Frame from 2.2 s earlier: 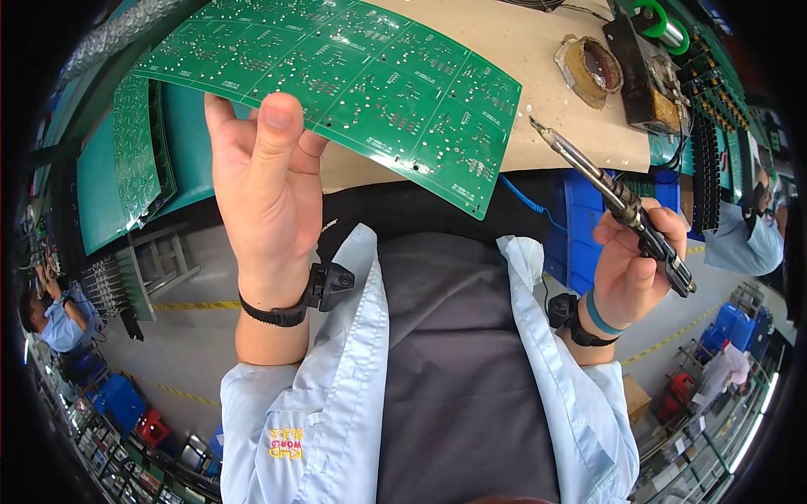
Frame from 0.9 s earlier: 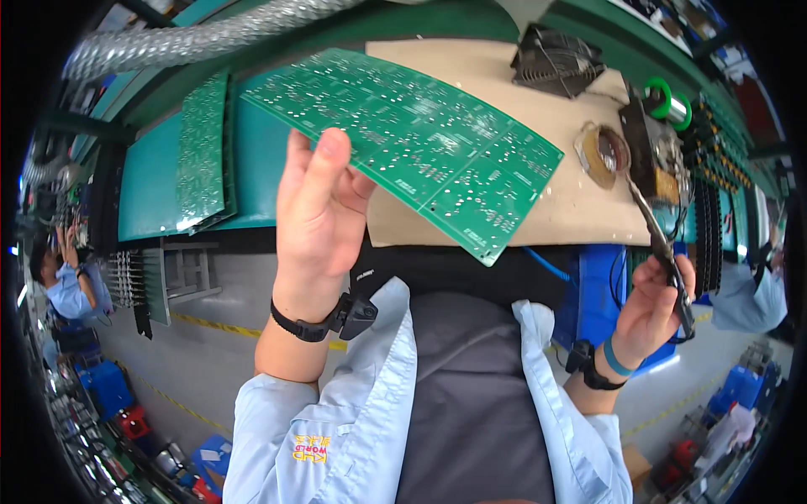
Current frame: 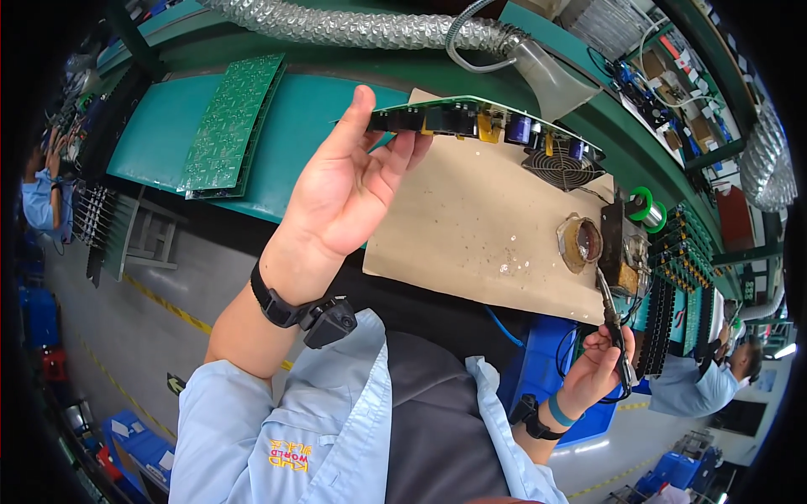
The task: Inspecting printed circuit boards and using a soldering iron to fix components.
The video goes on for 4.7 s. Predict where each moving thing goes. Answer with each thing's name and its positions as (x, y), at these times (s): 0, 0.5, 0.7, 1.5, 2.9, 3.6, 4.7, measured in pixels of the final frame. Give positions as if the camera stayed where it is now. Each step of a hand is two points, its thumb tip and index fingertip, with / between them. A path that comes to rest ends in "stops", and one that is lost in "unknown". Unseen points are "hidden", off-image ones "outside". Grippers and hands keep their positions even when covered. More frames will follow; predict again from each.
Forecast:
green circuit board panel: (479, 121) (464, 110) (466, 105) (414, 89) (367, 79) (371, 195) (363, 186)
soldering iron: (614, 328) (609, 327) (609, 324) (604, 325) (597, 305) (596, 305) (599, 260)
left hand: (351, 95)/(401, 112) (341, 95)/(386, 107) (345, 94)/(391, 107) (328, 105)/(380, 111) (325, 82)/(380, 107) (329, 157)/(364, 158) (318, 177)/(335, 161)
right hand: (617, 352)/(625, 325) (610, 348)/(618, 323) (610, 346)/(617, 321) (602, 342)/(611, 319) (591, 330)/(596, 310) (599, 326)/(603, 304) (610, 298)/(599, 266)

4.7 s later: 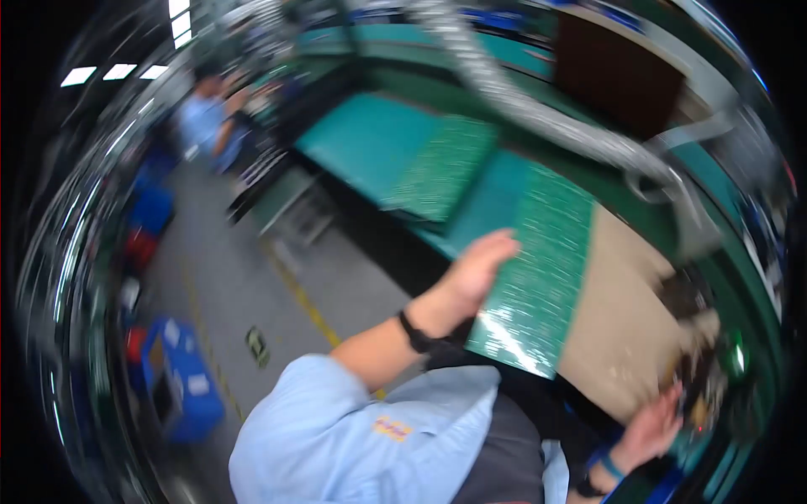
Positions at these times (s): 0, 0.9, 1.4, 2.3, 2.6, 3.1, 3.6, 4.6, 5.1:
green circuit board panel: (540, 265) (602, 355) (618, 388) (645, 379) (643, 383) (663, 381) (685, 428) (734, 440) (737, 435)
left hand: (511, 244)/(525, 237) (535, 330)/(569, 313) (591, 382)/(626, 371) (552, 460)/(641, 391) (552, 464)/(656, 365) (603, 433)/(657, 353) (600, 426)/(647, 356) (593, 343)/(597, 293) unknown
right hand: (679, 422)/(680, 392) (628, 403)/(613, 373) (641, 389)/(638, 353) (654, 393)/(682, 372) (652, 393)/(671, 372) (608, 417)/(659, 379) (610, 473)/(646, 441) (742, 444)/(739, 441) (740, 440)/(735, 438)

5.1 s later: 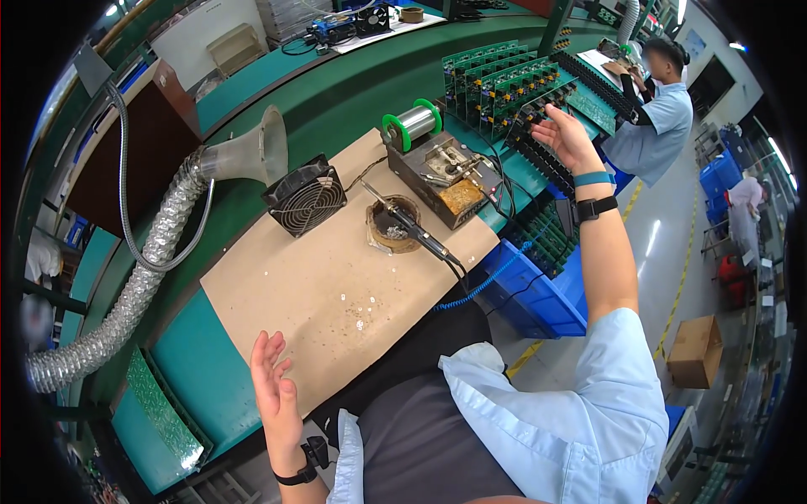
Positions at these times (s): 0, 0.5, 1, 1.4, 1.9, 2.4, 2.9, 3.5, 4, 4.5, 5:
green circuit board panel: (164, 412) (164, 412) (164, 412) (164, 412) (151, 399) (162, 438) (217, 418) (313, 317) (248, 361) (185, 393) (200, 400)
right hand: (548, 105)/(542, 109) (543, 113)/(542, 106) (567, 252)/(559, 230) (436, 326)/(422, 311) (406, 346)/(394, 334) (414, 347)/(403, 338) (368, 426)/(335, 399) (379, 340)/(348, 317) (350, 353)/(328, 333) (388, 321)/(372, 306) (389, 317)/(375, 303)

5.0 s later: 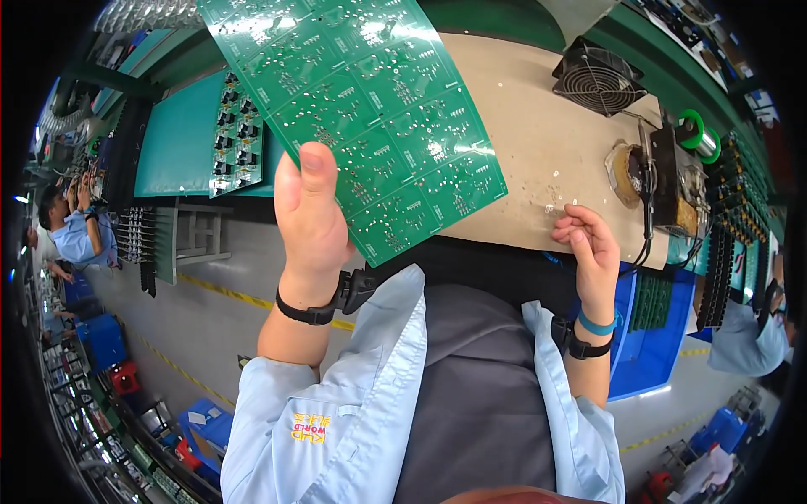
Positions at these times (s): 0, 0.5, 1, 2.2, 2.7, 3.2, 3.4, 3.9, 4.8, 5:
green circuit board panel: (359, 107) (375, 124) (392, 152) (448, 106) (390, 164) (309, 201) (269, 202) (253, 181) (483, 240) (501, 275)
left hand: (307, 144)/(347, 105) (296, 134)/(353, 99) (289, 141)/(372, 112) (425, 169)/(441, 107) (319, 181)/(428, 73) (215, 279)/(377, 55) (152, 237)/(329, 44) (130, 207)/(311, 32) (464, 137)/(599, 202) (479, 162)/(610, 252)
right hand: (573, 230)/(569, 207) (576, 230)/(570, 207) (576, 230)/(571, 207) (572, 267)/(563, 199) (523, 275)/(525, 246) (541, 300)/(598, 247) (575, 271)/(614, 204) (559, 216)/(575, 177) (632, 251)/(581, 148) (659, 244)/(587, 157)

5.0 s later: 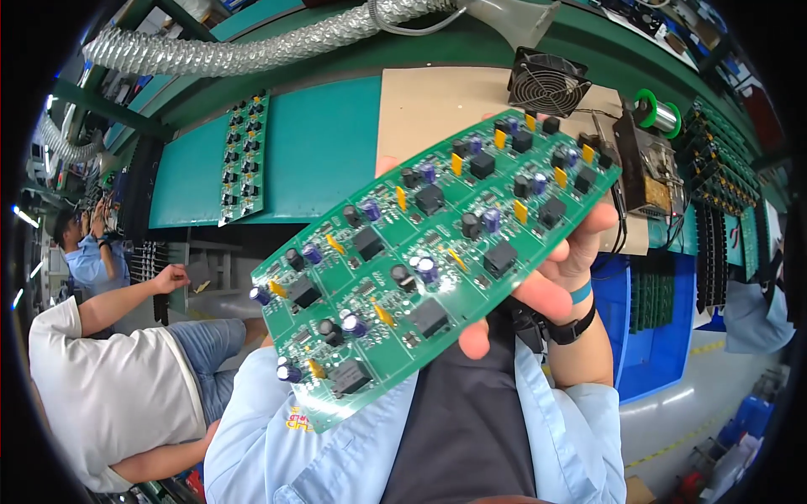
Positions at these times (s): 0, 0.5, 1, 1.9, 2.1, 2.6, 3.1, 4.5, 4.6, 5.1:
green circuit board panel: (435, 246) (486, 249) (470, 187) (411, 204) (417, 201) (427, 202) (444, 202) (449, 206) (447, 207) (423, 200)
left hand: (392, 155)/(519, 205) (418, 212)/(494, 184) (444, 269)/(462, 195) (350, 278)/(374, 134) (354, 268)/(382, 132) (349, 268)/(381, 135) (346, 264)/(378, 133) unknown
right hand: (610, 212)/(530, 151) (655, 240)/(594, 161) (613, 245)/(610, 155) (559, 278)/(599, 160) (565, 276)/(597, 160) (571, 276)/(594, 158) (563, 279)/(592, 161) (561, 276)/(587, 161) stops

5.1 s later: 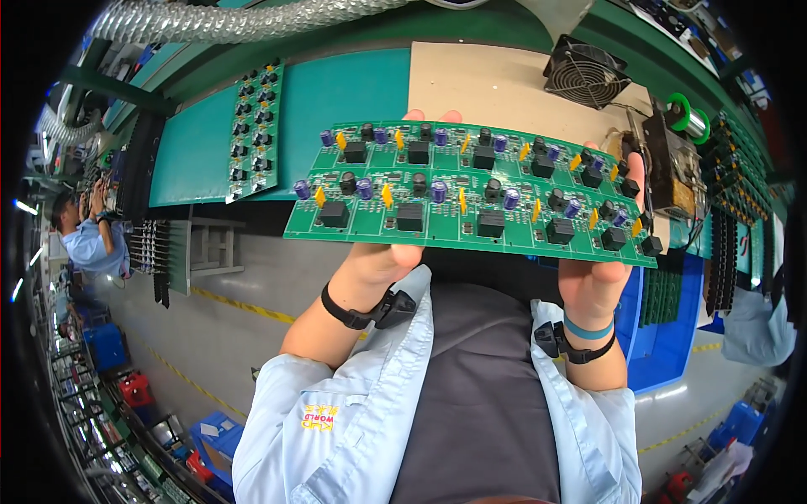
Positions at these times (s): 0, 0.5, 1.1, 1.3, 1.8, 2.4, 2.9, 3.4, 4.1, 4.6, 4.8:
green circuit board panel: (477, 186) (480, 189) (511, 156) (477, 159) (453, 144) (452, 159) (455, 165) (484, 168) (429, 162) (443, 177) (416, 172)
left hand: (414, 257)/(421, 111) (413, 261)/(418, 113) (449, 202)/(464, 167) (423, 214)/(426, 95) (386, 213)/(385, 94) (391, 227)/(389, 105) (354, 214)/(396, 98) (387, 194)/(433, 105) (388, 218)/(385, 90) (365, 240)/(377, 62) (354, 251)/(360, 71)
right hand: (623, 278)/(629, 156) (621, 281)/(633, 167) (639, 268)/(663, 221) (621, 254)/(632, 199) (593, 209)/(597, 160) (601, 217)/(595, 160) (557, 274)/(590, 203) (622, 311)/(620, 301) (650, 282)/(654, 271) (610, 286)/(609, 235) (599, 273)/(603, 213)

